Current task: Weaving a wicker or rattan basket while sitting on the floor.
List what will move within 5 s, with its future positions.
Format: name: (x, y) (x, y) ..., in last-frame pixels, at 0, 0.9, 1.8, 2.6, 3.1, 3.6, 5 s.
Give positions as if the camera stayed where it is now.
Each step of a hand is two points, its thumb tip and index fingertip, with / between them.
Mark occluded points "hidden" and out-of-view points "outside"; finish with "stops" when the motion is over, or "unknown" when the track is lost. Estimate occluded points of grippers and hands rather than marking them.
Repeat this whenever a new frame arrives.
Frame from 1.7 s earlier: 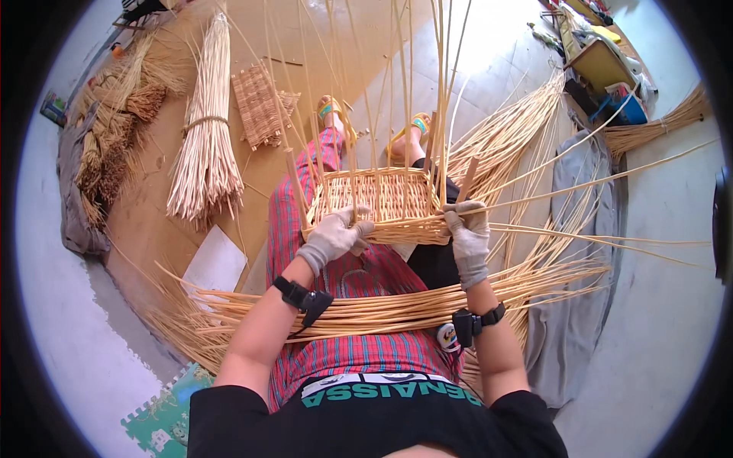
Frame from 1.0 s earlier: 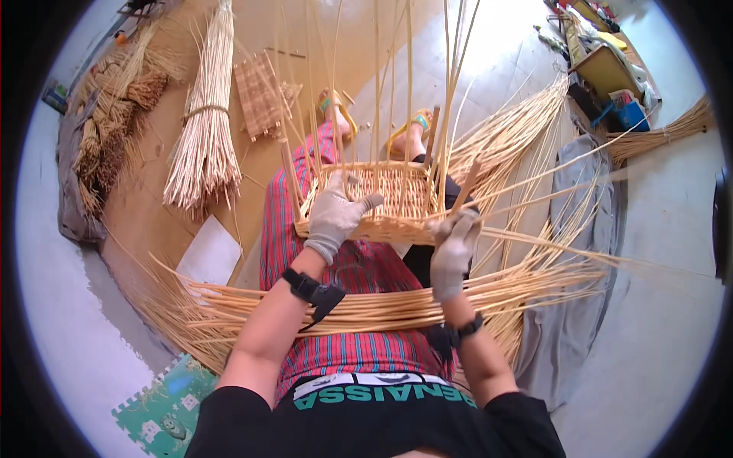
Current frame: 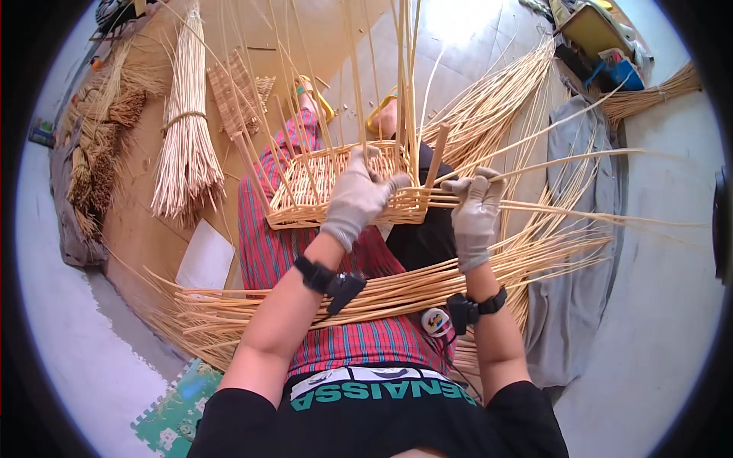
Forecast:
long wicker strand: hidden hidden (435, 224) (450, 190) (456, 189) (461, 182) (453, 177)
left hand: (392, 174)/(380, 166) (237, 175)/(277, 174) (299, 238)/(299, 230) (286, 219)/(277, 202) (288, 219)/(281, 202) (288, 217)/(280, 201) (335, 203)/(332, 207)
right hand: (474, 190)/(472, 180) (394, 217)/(395, 185) (411, 226)/(415, 220) (424, 188)/(425, 190) (413, 192)/(421, 187) (412, 187)/(419, 183) (411, 181)/(413, 176)

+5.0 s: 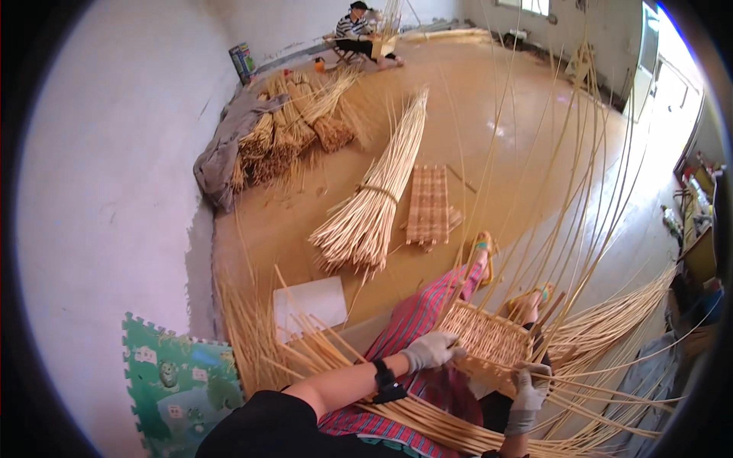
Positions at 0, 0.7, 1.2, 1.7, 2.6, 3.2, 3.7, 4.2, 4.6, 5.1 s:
long wicker strand: (552, 378) (547, 308) (588, 373) (580, 391) (601, 394) hidden hidden hidden hidden hidden
left hand: (464, 352)/(458, 352) (460, 347)/(448, 348) (472, 344)/(454, 352) (488, 350)/(486, 338) (493, 338)/(489, 334) (520, 370)/(517, 367) (431, 345)/(447, 315) (504, 381)/(537, 346) (514, 372)/(540, 350) (511, 377)/(542, 347)
right hand: (525, 367)/(528, 364) (513, 326)/(516, 315) (498, 372)/(487, 367) (535, 390)/(539, 388) (557, 389)/(560, 387) (573, 332)/(591, 320) (507, 371)/(512, 351) (604, 342)/(615, 322) (575, 370)/(577, 364) (580, 379)/(585, 373)

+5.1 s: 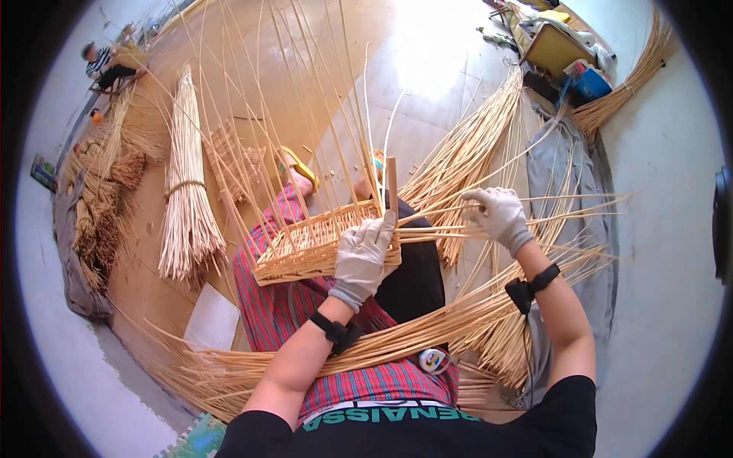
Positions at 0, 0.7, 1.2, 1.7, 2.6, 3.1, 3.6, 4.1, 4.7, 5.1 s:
rectangular wicker basket with upright stakes: (321, 243) (325, 243) (324, 244) (338, 241) (341, 247) stops
left hand: (390, 256)/(390, 211) (395, 264)/(392, 213) (395, 262)/(390, 208) (309, 227)/(324, 227) (286, 275)/(280, 259) (297, 277)/(279, 250) (299, 275)/(277, 253) (299, 276)/(275, 252) (293, 275)/(289, 253) (278, 270)/(280, 252)
right hand: (467, 210)/(469, 202) (461, 201)/(459, 194) (469, 219)/(475, 215) (385, 206)/(395, 194) (396, 230)/(415, 229) (414, 213)/(430, 217) (416, 211)/(429, 216) stops

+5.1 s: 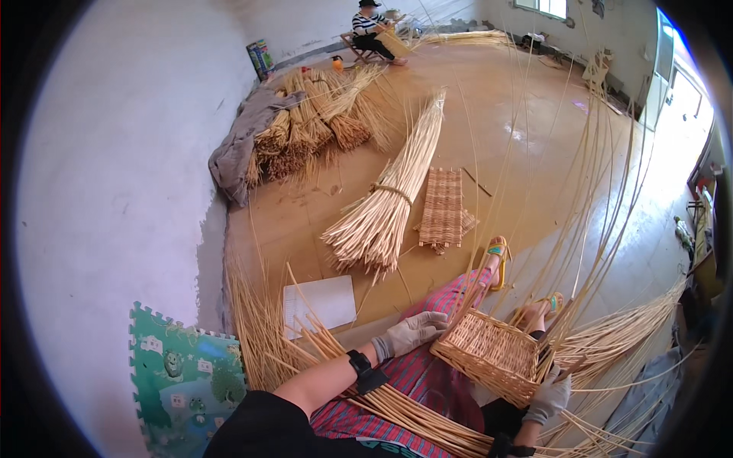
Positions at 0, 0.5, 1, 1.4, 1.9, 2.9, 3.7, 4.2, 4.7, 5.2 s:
left hand: (434, 330)/(444, 318) (435, 342)/(444, 330) (440, 337)/(443, 329) (441, 342)/(439, 332) (465, 365)/(480, 356) (440, 328)/(439, 310) (435, 331)/(434, 323) (441, 333)/(439, 324) stops
right hand: (557, 368)/(558, 371) (553, 369)/(562, 367) (457, 366)/(475, 344) (450, 362)/(456, 350) (492, 340)/(499, 334) (488, 326)/(489, 322) (483, 366)/(489, 355) stops

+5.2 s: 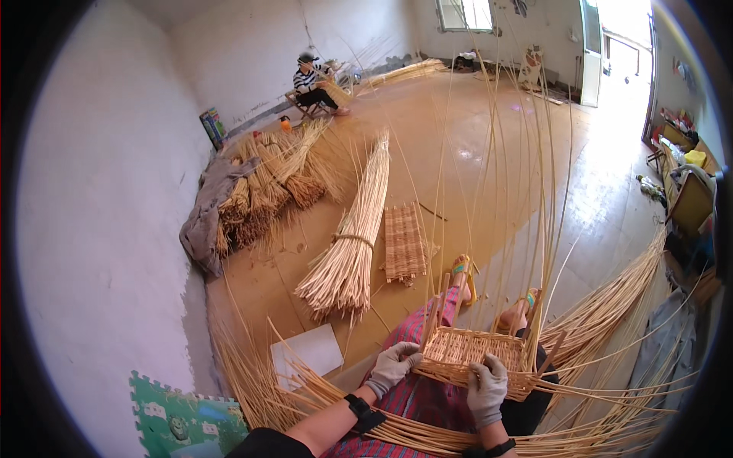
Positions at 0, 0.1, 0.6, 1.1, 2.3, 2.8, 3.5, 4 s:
left hand: (421, 355)/(418, 349) (421, 355)/(419, 349) (421, 355)/(418, 349) (421, 355)/(420, 349) (427, 356)/(424, 348) (425, 356)/(426, 352) (375, 378)/(382, 378) (389, 364)/(393, 361)

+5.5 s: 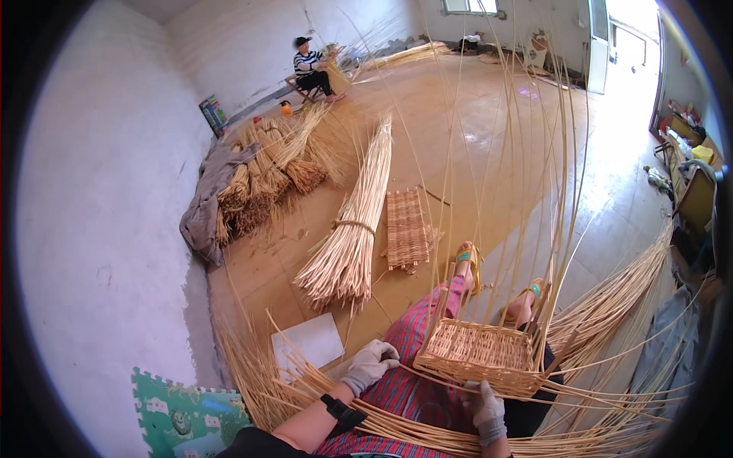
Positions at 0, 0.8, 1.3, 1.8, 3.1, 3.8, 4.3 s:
long wicker strand: (527, 400) (521, 399) (433, 408) (439, 445) outside (541, 389) (543, 389)
left hand: (397, 364)/(394, 358) (391, 360)/(389, 353) (351, 323)/(346, 308) (386, 339)/(380, 323) (428, 324)/(439, 340) (411, 319)/(433, 348) (439, 361)/(433, 348)
right hand: (486, 382)/(470, 386) (478, 378)/(461, 379) (404, 390)/(391, 376) (379, 413)/(374, 391) (398, 406)/(399, 399) (476, 372)/(483, 377) (474, 372)/(484, 376)

